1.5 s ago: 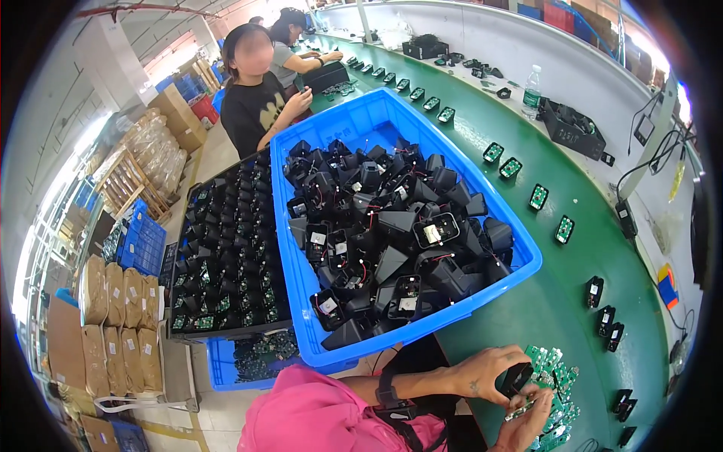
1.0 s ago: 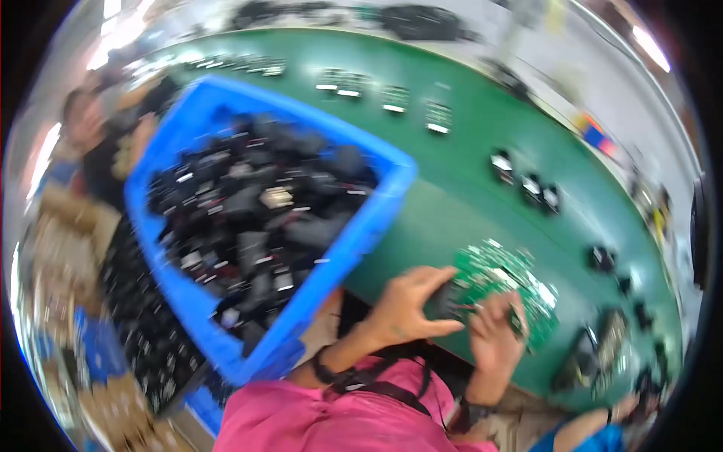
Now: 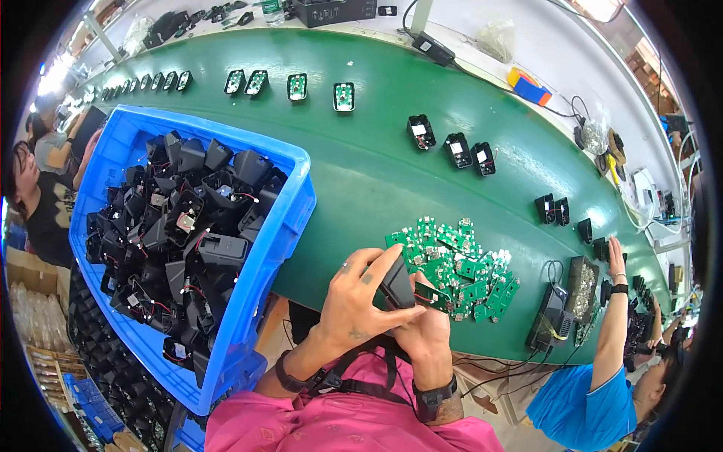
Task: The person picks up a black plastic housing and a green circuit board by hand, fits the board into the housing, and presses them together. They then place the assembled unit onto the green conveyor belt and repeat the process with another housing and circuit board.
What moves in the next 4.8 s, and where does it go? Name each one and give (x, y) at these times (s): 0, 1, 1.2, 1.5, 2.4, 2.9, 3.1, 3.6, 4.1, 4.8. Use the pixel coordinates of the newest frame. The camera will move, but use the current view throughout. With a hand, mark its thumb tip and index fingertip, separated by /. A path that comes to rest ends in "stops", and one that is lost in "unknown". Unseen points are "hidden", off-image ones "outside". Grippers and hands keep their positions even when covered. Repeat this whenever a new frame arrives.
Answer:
black plastic housing: (395, 285) (409, 278) (373, 270) (388, 275) (398, 295) (398, 296) (398, 292) (383, 282) (390, 294) (400, 287)
green circuit board: (432, 296) (413, 284) (378, 278) (390, 286) (395, 303) (396, 305) (395, 304) (386, 292) (391, 296) (399, 292)
left hand: (418, 311)/(398, 247) (404, 299)/(405, 257) (375, 290)/(368, 247) (383, 296)/(383, 254) (379, 313)/(397, 272) (382, 319)/(401, 274) (383, 321)/(401, 275) (377, 308)/(380, 263) (390, 311)/(398, 271) (383, 291)/(395, 267)
right hand: (420, 272)/(412, 287) (434, 273)/(434, 272) (408, 289)/(404, 279) (394, 299)/(391, 287) (400, 315)/(402, 312) (403, 316)/(405, 314) (402, 315)/(403, 313) (403, 295)/(406, 296) (395, 304)/(397, 309) (408, 302)/(408, 313)

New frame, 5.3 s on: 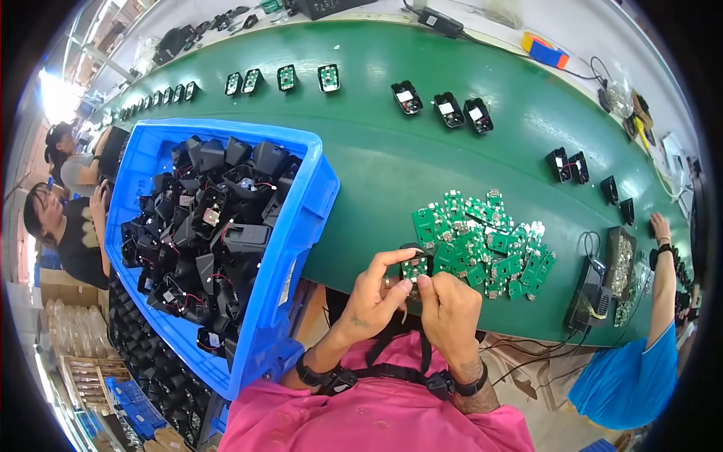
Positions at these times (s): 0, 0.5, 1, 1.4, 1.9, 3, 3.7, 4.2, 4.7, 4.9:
black plastic housing: (416, 267) (418, 270) (418, 269) (417, 264) (409, 261) (404, 242) (461, 151) (462, 128) (463, 102) (463, 102)
green circuit board: (415, 269) (418, 270) (418, 269) (417, 264) (409, 261) (404, 242) (460, 152) (462, 128) (463, 102) (463, 102)
black plastic housing: (448, 110) (448, 110) (448, 110) (448, 110) (448, 110) (448, 110) (448, 110) (448, 110) (361, 185) (372, 233)
left hand: (406, 288)/(409, 252) (411, 281)/(413, 247) (410, 279)/(418, 250) (411, 272)/(417, 241) (404, 252)/(415, 242) (408, 248)/(410, 221) (386, 229)/(380, 209) (387, 229)/(382, 221) (405, 236)/(371, 193) (417, 262)/(388, 206)
right hand: (422, 279)/(434, 296) (430, 275)/(430, 244) (430, 277)/(429, 245) (425, 266)/(427, 238) (418, 293)/(431, 226) (425, 261)/(423, 219) (473, 181)/(470, 134) (468, 129)/(457, 77) (407, 215)/(388, 162) (407, 267)/(399, 212)

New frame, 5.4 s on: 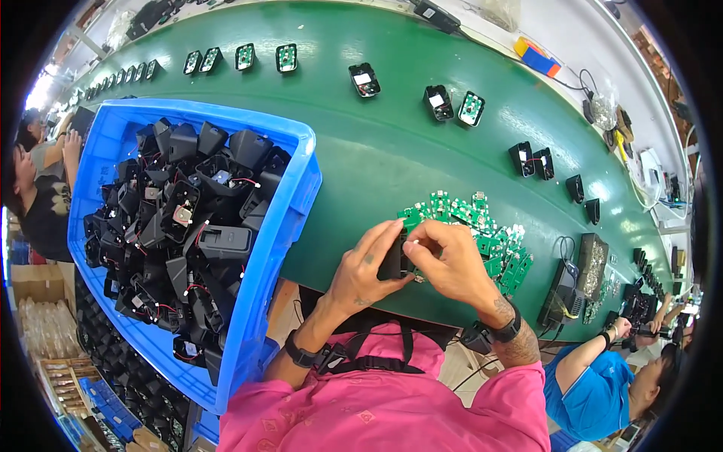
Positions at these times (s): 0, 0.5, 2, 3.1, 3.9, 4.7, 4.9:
black plastic housing: (395, 255) (385, 244) (402, 266) (431, 264) (411, 255) (427, 273) (427, 277)
green circuit board: (429, 264) (429, 264) (409, 266) (430, 270) (412, 266) (427, 285) (428, 284)
left hand: (406, 272)/(399, 218) (404, 272)/(380, 210) (416, 287)/(408, 241) (419, 277)/(421, 239) (408, 276)/(403, 233) (409, 297)/(424, 249) (415, 298)/(421, 250)
right hand: (407, 249)/(413, 248) (430, 278)/(436, 241) (427, 286)/(431, 279) (430, 277)/(423, 270) (430, 272)/(429, 270) (427, 296)/(430, 299) (426, 295)/(429, 298)

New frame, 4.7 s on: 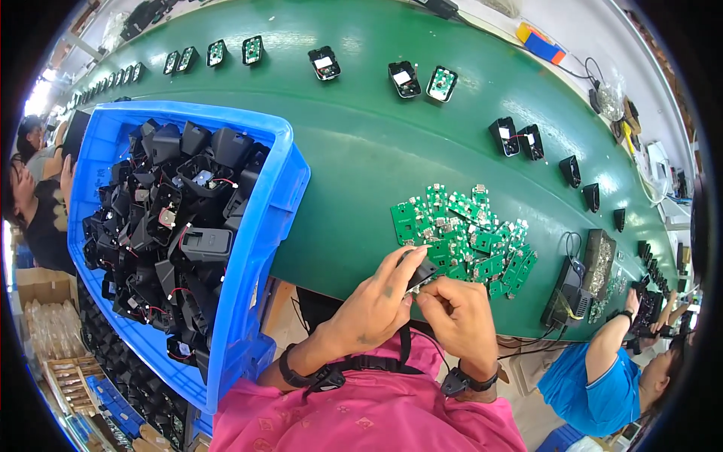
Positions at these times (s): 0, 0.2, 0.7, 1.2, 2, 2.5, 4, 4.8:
black plastic housing: (420, 272) (422, 276) (395, 295) (396, 300) (398, 290) (404, 284) (338, 118) (319, 52)
green circuit board: (420, 285) (423, 284) (410, 291) (414, 304) (405, 291) (408, 284) (337, 118) (319, 52)
black plastic housing: (404, 79) (404, 79) (404, 79) (404, 79) (404, 79) (404, 79) (404, 79) (375, 67)
left hand: (402, 297)/(416, 246) (408, 298)/(414, 247) (414, 291)/(427, 251) (420, 284)/(428, 250) (404, 280)/(419, 241) (411, 271)/(420, 243) (358, 226)/(344, 202) (367, 226)/(351, 202)
right hand: (420, 297)/(423, 299) (420, 295)/(423, 298) (442, 271)/(440, 268) (444, 260)/(444, 279) (426, 265)/(428, 264) (427, 257)/(427, 244) (371, 158)/(355, 100) (375, 92)/(394, 66)

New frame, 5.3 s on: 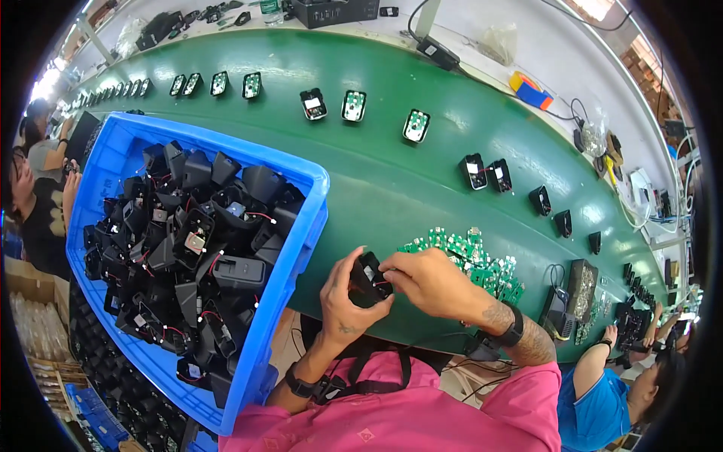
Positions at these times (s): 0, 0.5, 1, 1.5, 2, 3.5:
black plastic housing: (368, 280) (349, 270) (388, 280) (410, 287) (413, 289) (397, 286)
green circuit board: (405, 263) (400, 262) (451, 257) (441, 275) (446, 278) (397, 293)
left hand: (385, 294)/(362, 249) (361, 283)/(352, 253) (406, 303)/(375, 245) (424, 313)/(408, 251) (423, 317)/(409, 254) (393, 297)/(391, 264)
right hand: (388, 277)/(394, 267) (417, 274)/(400, 255) (455, 235)/(445, 270) (443, 253)/(440, 289) (440, 265)/(446, 292) (415, 289)/(406, 285)

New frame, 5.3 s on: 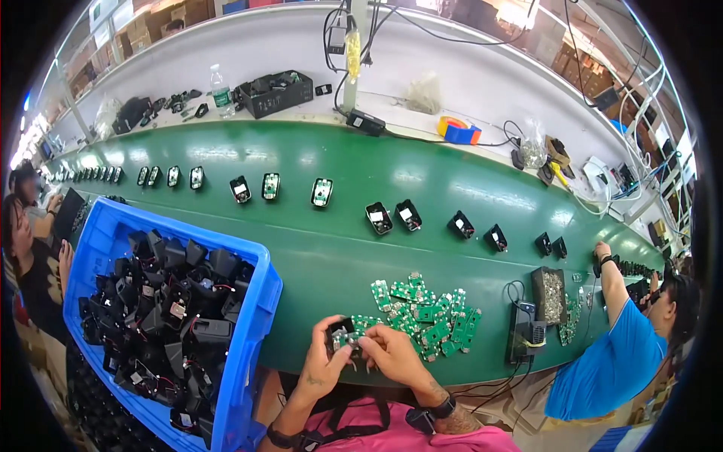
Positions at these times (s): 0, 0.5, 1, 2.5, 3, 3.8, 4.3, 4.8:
black plastic housing: (340, 334) (345, 338) (343, 330) (345, 342) (322, 221) (324, 199) stops
green circuit board: (346, 340) (353, 342) (348, 344) (345, 342) (324, 221) (324, 199) stops
black plastic housing: (378, 218) (378, 218) (378, 218) (378, 218) (378, 218) (367, 219) (312, 319) (305, 351)
left hand: (346, 348)/(330, 317) (355, 359)/(349, 327) (350, 344)/(345, 319) (341, 351)/(341, 329) (318, 222)/(317, 204) (355, 230)/(343, 193) (315, 327)/(325, 307) (326, 358)/(336, 342)
right hand: (364, 339)/(366, 333) (365, 339)/(365, 346) (359, 353)/(359, 362) (354, 345)/(349, 327) (343, 371)/(344, 368) (337, 369)/(340, 367) (350, 341)/(358, 320) (363, 307)/(366, 300)

